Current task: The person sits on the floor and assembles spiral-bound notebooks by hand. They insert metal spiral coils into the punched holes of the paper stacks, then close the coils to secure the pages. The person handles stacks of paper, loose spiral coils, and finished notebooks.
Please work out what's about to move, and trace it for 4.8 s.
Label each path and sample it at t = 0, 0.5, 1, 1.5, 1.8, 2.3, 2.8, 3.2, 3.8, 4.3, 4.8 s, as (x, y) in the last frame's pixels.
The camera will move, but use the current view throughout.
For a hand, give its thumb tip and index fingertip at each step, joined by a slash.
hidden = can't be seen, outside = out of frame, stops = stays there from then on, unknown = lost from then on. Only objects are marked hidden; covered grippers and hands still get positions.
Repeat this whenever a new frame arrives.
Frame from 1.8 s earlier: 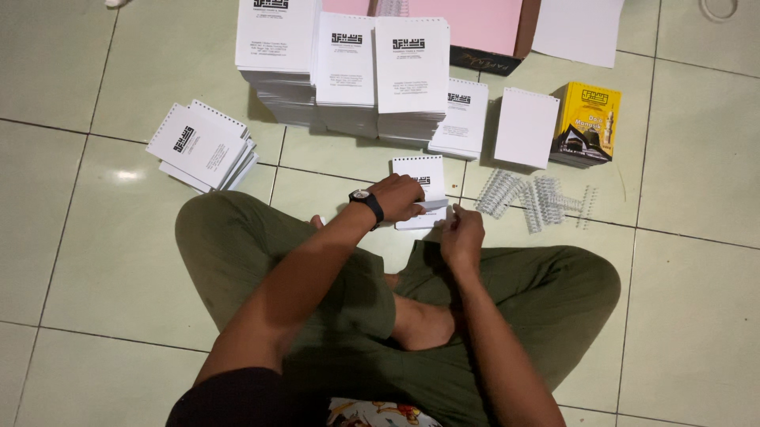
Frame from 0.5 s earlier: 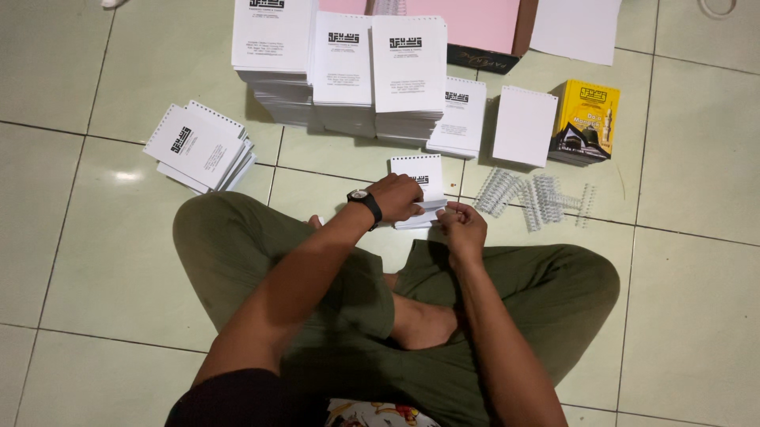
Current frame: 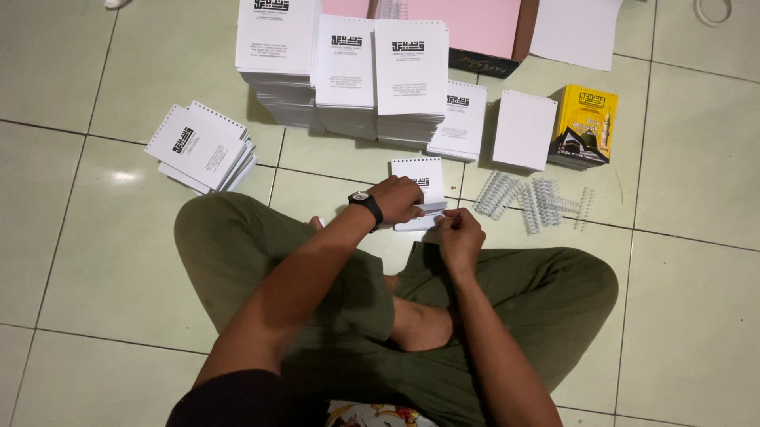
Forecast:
white punched paper stack with black logo: (419, 186) (420, 187) (419, 187) (419, 191) (417, 190) (433, 189) (422, 190) (425, 197) (414, 196) (172, 141) (199, 137)
white punched paper stack with black logo: (416, 223) (416, 223) (416, 223) (416, 223) (416, 223) (416, 223) (416, 223) (416, 223) (416, 223) (380, 190) (361, 180)
left hand: (422, 212)/(417, 209) (422, 212)/(418, 210) (420, 210)/(416, 211) (419, 222)/(412, 212) (444, 256)/(433, 255) (426, 235)/(424, 224) (402, 191)/(404, 181) (405, 194)/(406, 179) (389, 204)/(380, 188) (147, 135)/(140, 117) (181, 131)/(178, 121)
right hand: (440, 220)/(445, 216) (429, 227)/(446, 215) (429, 214)/(450, 213) (452, 191)/(449, 204) (431, 201)/(441, 199) (452, 201)/(457, 196) (435, 207)/(444, 182) (441, 212)/(441, 196) (423, 215)/(427, 200) (429, 211)/(451, 201) (416, 212)/(444, 202)

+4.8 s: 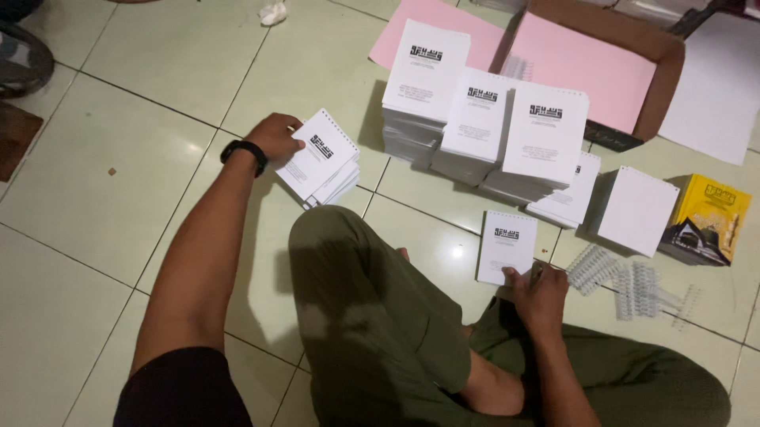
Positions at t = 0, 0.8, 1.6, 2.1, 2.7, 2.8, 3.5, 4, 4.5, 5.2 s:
white punched paper stack with black logo: (317, 154) (342, 142) stops
white punched paper stack with black logo: (507, 248) (527, 254) (555, 258) (542, 254) (373, 163) (321, 142) (306, 157) (316, 161) stops
thick white punched paper stack with black logo: (571, 190) (571, 190) (571, 190) (571, 190) (571, 190) (571, 190) (571, 190) (571, 190) (569, 186) (536, 238)
left hand: (306, 147)/(304, 137) (474, 258)/(461, 229) (510, 241)/(509, 231) (506, 246)/(504, 233) (356, 164)/(340, 152) (317, 142)/(301, 136) (297, 160)/(288, 162) (347, 169)/(338, 162) (485, 273)/(482, 253) (484, 258)/(481, 236)
right hand: (507, 270)/(536, 267) (515, 265)/(533, 262) (535, 265)/(547, 255) (528, 263)/(532, 260) (504, 273)/(512, 255) (503, 269)/(509, 254) (506, 268)/(512, 255) (517, 268)/(526, 255) (584, 183)/(597, 143) (541, 232)/(552, 200)

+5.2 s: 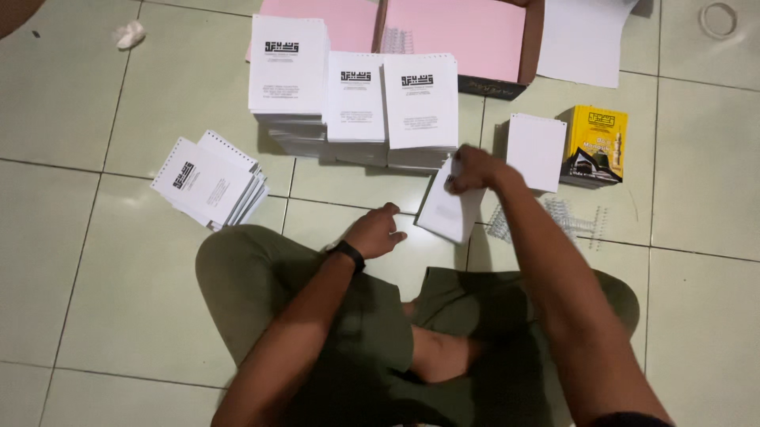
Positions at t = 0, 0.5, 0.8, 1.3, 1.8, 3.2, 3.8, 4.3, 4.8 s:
thick white punched paper stack with black logo: (452, 199) (430, 252) (444, 221) (444, 217) (437, 220) (423, 223) (423, 220) (428, 211) (429, 210)
left hand: (402, 234)/(398, 212) (428, 253)/(429, 216) (416, 231)/(421, 209) (423, 231)/(423, 208) (413, 233)/(419, 204) (415, 219)/(404, 203) (421, 248)/(421, 232) (425, 237)/(416, 234) (427, 232)/(414, 224)
right hand: (451, 193)/(457, 160) (434, 257)/(434, 219) (445, 248)/(498, 189) (450, 236)/(466, 212) (448, 238)/(461, 208) (433, 232)/(442, 215) (436, 220)/(442, 221) (476, 208)/(447, 224) (468, 209)/(447, 224)

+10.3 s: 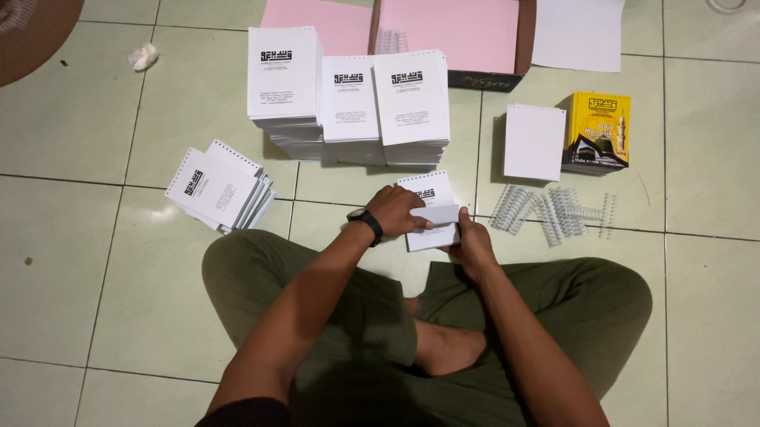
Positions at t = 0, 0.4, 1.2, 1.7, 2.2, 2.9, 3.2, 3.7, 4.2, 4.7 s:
thick white punched paper stack with black logo: (429, 205) (428, 205) (353, 204) (20, 333) (22, 348) (37, 339) (47, 338) (207, 268) (411, 218) (421, 217)
thin white punched paper stack with black logo: hidden hidden (432, 220) (261, 197) (206, 175) (208, 184) stops
left hand: (430, 225)/(421, 221) (430, 227)/(421, 217) (349, 242)/(336, 230) (23, 384)/outside (23, 391)/outside (26, 389)/outside (39, 390)/(59, 408) (207, 324)/(182, 353) (414, 241)/(414, 248) (431, 237)/(425, 228)
right hand: (461, 203)/(448, 221) (459, 209)/(448, 218) (450, 239)/(450, 223) (277, 239)/(267, 220) (197, 221)/(210, 202) (198, 219)/(200, 204) (183, 221)/(188, 209) (311, 211)/(312, 203) (452, 197)/(413, 206) (487, 201)/(454, 217)

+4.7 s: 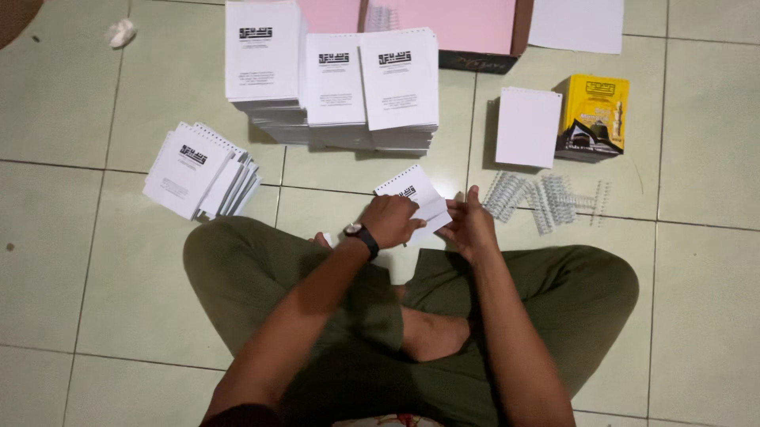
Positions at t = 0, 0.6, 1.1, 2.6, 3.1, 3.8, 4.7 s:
left hand: (421, 223)/(414, 213) (423, 215)/(415, 202) (426, 207)/(414, 211) (422, 201)/(412, 210) (422, 199)/(416, 211) stops
right hand: (479, 186)/(445, 202) (470, 194)/(444, 209) stops

